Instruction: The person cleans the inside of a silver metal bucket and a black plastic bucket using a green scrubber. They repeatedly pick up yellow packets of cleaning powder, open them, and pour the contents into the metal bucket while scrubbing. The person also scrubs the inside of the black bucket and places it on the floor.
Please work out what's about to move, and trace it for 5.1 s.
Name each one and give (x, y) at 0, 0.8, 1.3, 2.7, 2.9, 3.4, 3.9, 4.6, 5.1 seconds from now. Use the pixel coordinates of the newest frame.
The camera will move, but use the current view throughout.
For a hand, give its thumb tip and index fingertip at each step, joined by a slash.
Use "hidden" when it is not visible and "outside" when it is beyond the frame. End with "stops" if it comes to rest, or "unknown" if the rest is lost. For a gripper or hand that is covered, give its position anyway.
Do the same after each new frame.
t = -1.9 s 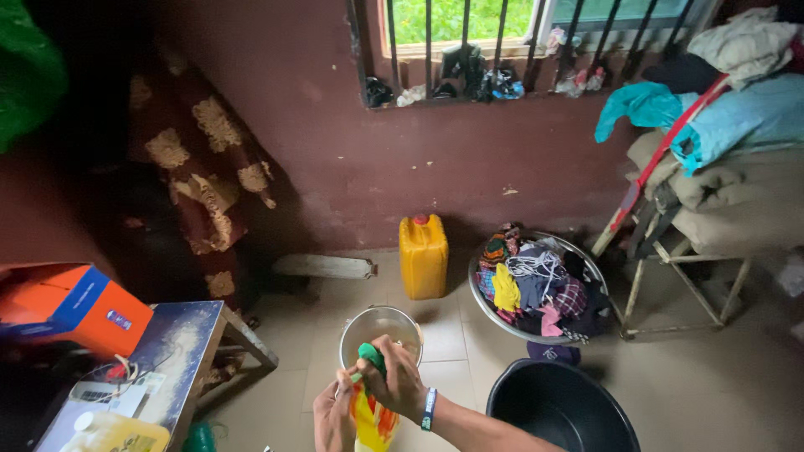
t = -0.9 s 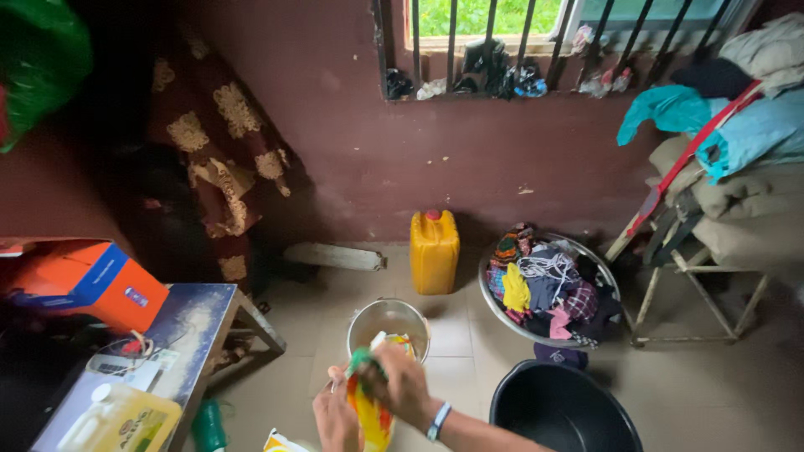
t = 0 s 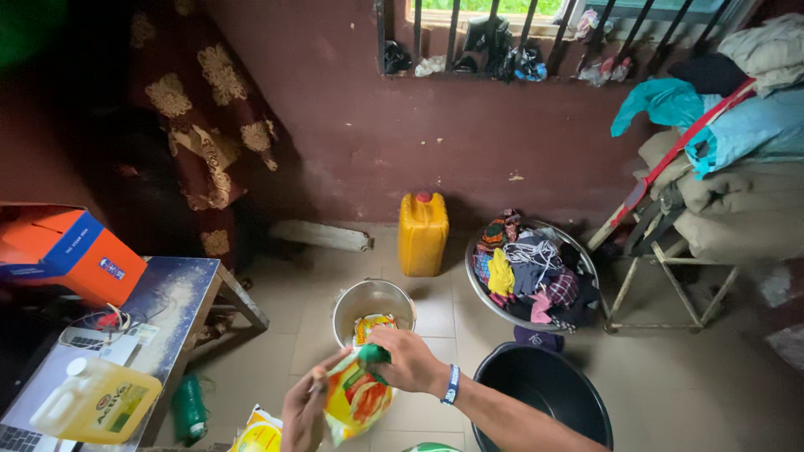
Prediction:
green scrubbing cloth: (373, 359) (408, 326) (358, 336) (378, 344) (384, 342) (397, 335) (400, 330) (376, 341) (385, 333)
yellow Emperor packet: (356, 395) (350, 338) (373, 350) (370, 366) (370, 363) (359, 360) (356, 367) (372, 369) (367, 378)
left hand: (320, 372)/(341, 359) (283, 338)/(309, 330) (336, 323)/(352, 332) (343, 335)/(355, 337) (344, 336)/(354, 335) (319, 336)/(341, 336) (309, 347)/(325, 347) (347, 337)/(349, 345) (324, 342)/(342, 339)
right hand: (366, 367)/(373, 354) (401, 305)/(400, 308) (363, 319)/(362, 313) (371, 325)/(378, 327) (380, 318)/(385, 318) (392, 315)/(393, 313) (394, 302)/(389, 317) (363, 333)/(357, 326) (372, 321)/(380, 336)

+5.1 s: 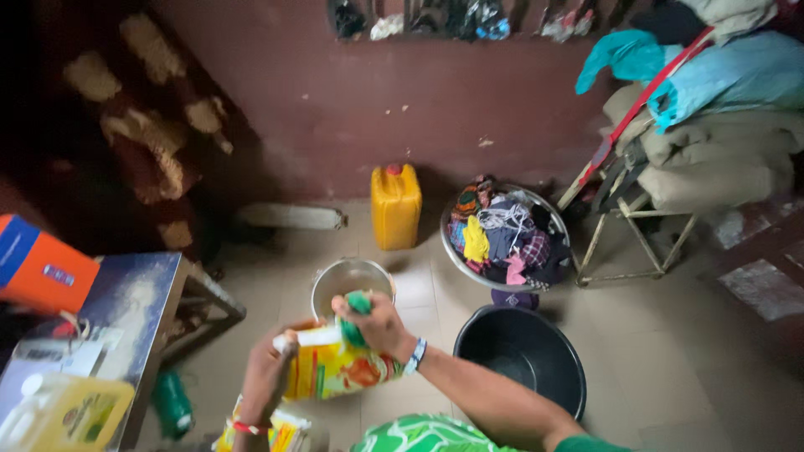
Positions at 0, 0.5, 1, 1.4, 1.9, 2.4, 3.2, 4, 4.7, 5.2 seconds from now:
green scrubbing cloth: (354, 318) (362, 280) (361, 274) (306, 312) (315, 295) (306, 303) (353, 249) (312, 276) (312, 340) (343, 305)
yellow Emperor packet: (339, 365) (332, 318) (325, 307) (323, 329) (324, 337) (334, 344) (335, 345) (338, 340) (321, 313) (330, 302)
left hand: (290, 334)/(311, 328) (292, 314)/(300, 262) (284, 295)/(301, 288) (277, 299)/(305, 288) (289, 306)/(308, 285) (292, 314)/(315, 301) (302, 319)/(325, 323) (317, 322)/(333, 336) (273, 307)/(298, 282) (287, 300)/(307, 272)
right hand: (340, 307)/(349, 321) (343, 281)/(333, 278) (353, 254)/(352, 265) (311, 311)/(318, 289) (310, 288)/(314, 280) (308, 282)/(309, 270) (343, 241)/(342, 254) (308, 257)/(321, 272) (322, 324)/(317, 293) (348, 297)/(348, 269)

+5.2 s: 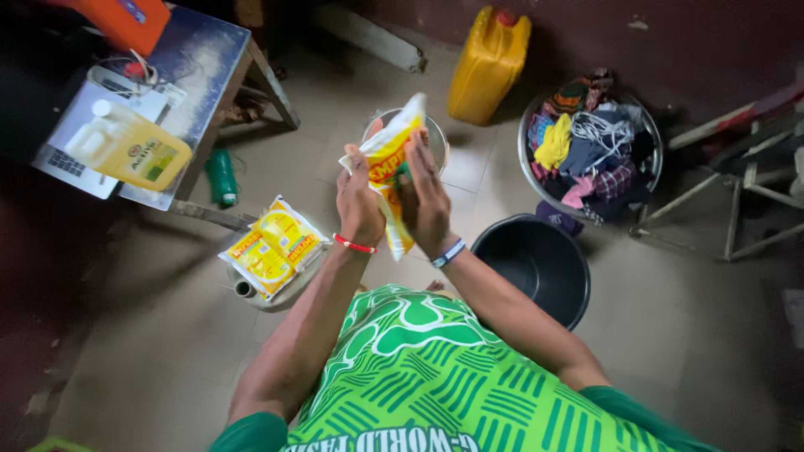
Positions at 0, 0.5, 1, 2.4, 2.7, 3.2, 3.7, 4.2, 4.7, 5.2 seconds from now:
green scrubbing cloth: (403, 180) (451, 245) (464, 196) (434, 158) (435, 167) (425, 168) (431, 173) (448, 156) (434, 154) (416, 151)
yellow Emperor packet: (391, 169) (398, 200) (425, 195) (418, 155) (422, 169) (416, 174) (416, 172) (424, 172) (424, 165) (411, 160)
left hand: (347, 148)/(377, 125) (337, 185)/(359, 162) (376, 188)/(401, 193) (409, 158)/(396, 156) (413, 170)/(402, 166) (414, 177)/(406, 170) (413, 180)/(408, 169) (417, 161)/(414, 138) (416, 165)/(415, 140) (392, 146)/(397, 157)
right hand: (413, 173)/(424, 141) (440, 215)/(427, 215) (438, 187)/(436, 179) (426, 143)/(430, 145) (427, 153)/(434, 154) (424, 172)/(425, 168) (425, 171)/(427, 162) (424, 154)/(435, 137) (424, 163)/(428, 144) (410, 133)/(405, 141)

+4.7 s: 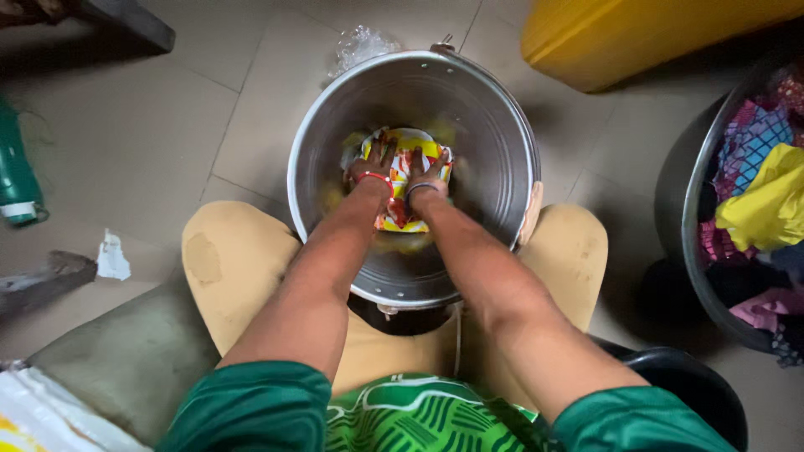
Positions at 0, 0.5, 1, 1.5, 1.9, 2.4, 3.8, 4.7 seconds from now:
green scrubbing cloth: (420, 217) (365, 274) outside outside outside outside hidden hidden
yellow Emperor packet: (402, 201) (363, 217) stops
yellow Emperor packet: (38, 421) (38, 421) (38, 421) (38, 421) outside outside hidden hidden
left hand: (384, 206)/(389, 147) (310, 226)/(324, 252) outside outside outside outside unknown
right hand: (401, 208)/(415, 160) (354, 225)/(340, 239) outside outside/(210, 419) outside/(177, 444) outside unknown

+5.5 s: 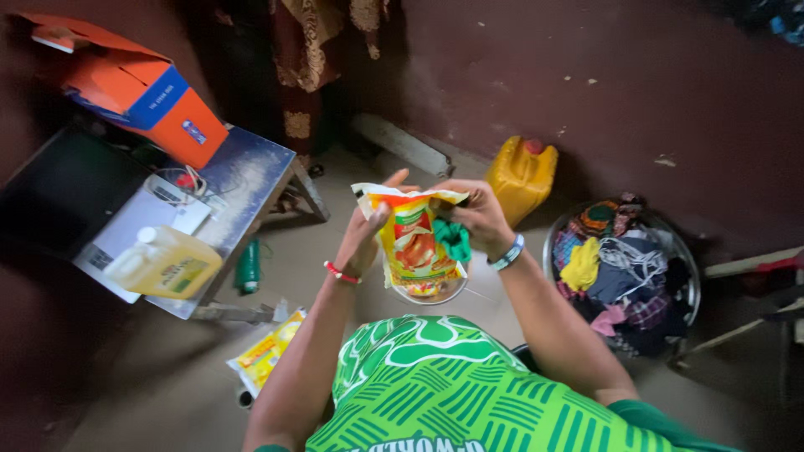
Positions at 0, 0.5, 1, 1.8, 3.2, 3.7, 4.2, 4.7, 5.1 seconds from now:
green scrubbing cloth: (452, 239) (403, 189) (423, 223) (431, 164) (481, 226) (435, 209) (452, 208) (444, 243) (442, 256)
yellow Emperor packet: (415, 236) (398, 176) (388, 172) (414, 221) (431, 213) (407, 244) (402, 239) (395, 240) (389, 248)
left hand: (387, 205)/(395, 171) (364, 159)/(389, 156) (344, 150)/(374, 130) (373, 194)/(400, 191) (370, 197)/(380, 197) (414, 213)/(409, 215) (415, 216)/(406, 218) (403, 211)/(395, 212) (346, 211)/(352, 214)
right hand: (444, 211)/(436, 199) (412, 179)/(413, 171) (423, 220)/(419, 203) (434, 158)/(430, 148) (473, 203)/(471, 193) (445, 212)/(448, 194) (442, 222)/(451, 206) (439, 254)/(428, 220) (427, 257)/(427, 249)

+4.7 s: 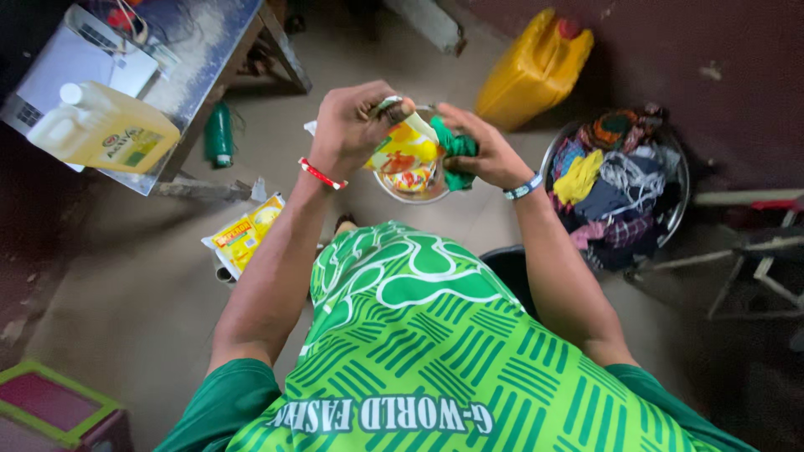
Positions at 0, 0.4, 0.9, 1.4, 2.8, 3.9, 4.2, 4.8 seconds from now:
green scrubbing cloth: (455, 153) (450, 169) (460, 168) (456, 205) (438, 166) (442, 185) (441, 180) (438, 163)
yellow Emperor packet: (400, 143) (390, 151) (421, 137) (429, 179) (434, 155) (440, 153) (434, 149) (430, 132)
left hand: (416, 108)/(404, 109) (344, 98)/(351, 103) (400, 142)/(428, 170) (436, 183)/(427, 189) (433, 157)/(421, 153) (439, 156)/(445, 137) (431, 150)/(436, 134) (434, 153)/(429, 149)
right hand: (448, 165)/(441, 123) (433, 168)/(434, 158) (459, 171)/(452, 161) (457, 211)/(447, 206) (432, 151)/(440, 152) (435, 175)/(440, 163) (433, 162)/(440, 148) (434, 144)/(434, 147)

